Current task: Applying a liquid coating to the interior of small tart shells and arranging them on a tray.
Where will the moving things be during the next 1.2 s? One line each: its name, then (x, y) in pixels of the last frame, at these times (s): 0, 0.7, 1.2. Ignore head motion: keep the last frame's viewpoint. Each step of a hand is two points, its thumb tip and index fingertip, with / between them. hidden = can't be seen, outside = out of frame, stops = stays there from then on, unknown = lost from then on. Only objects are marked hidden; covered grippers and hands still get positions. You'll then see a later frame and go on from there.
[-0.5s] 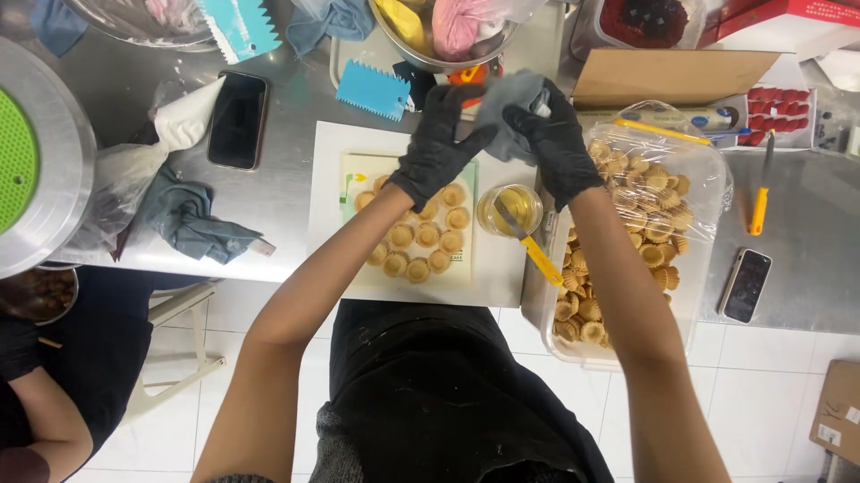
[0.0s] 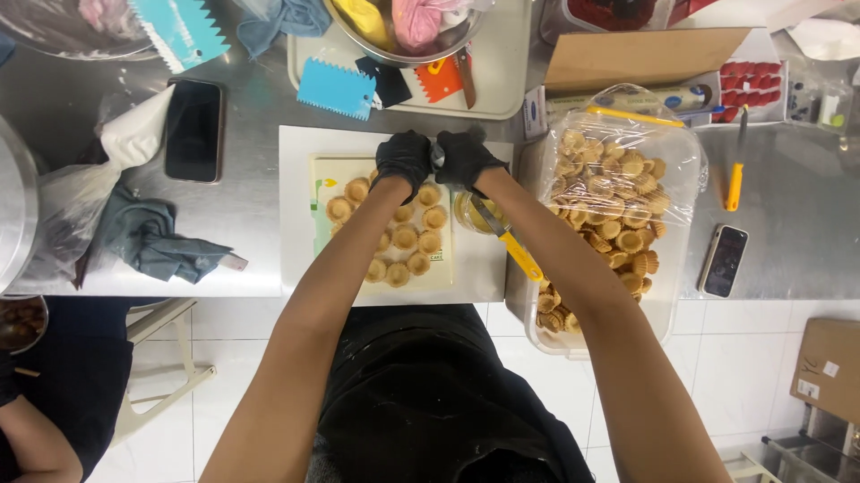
small gray cloth: (439, 154) (448, 169) (443, 158)
right hand: (438, 181)/(439, 148) (442, 203)/(439, 158) (445, 188)/(441, 140)

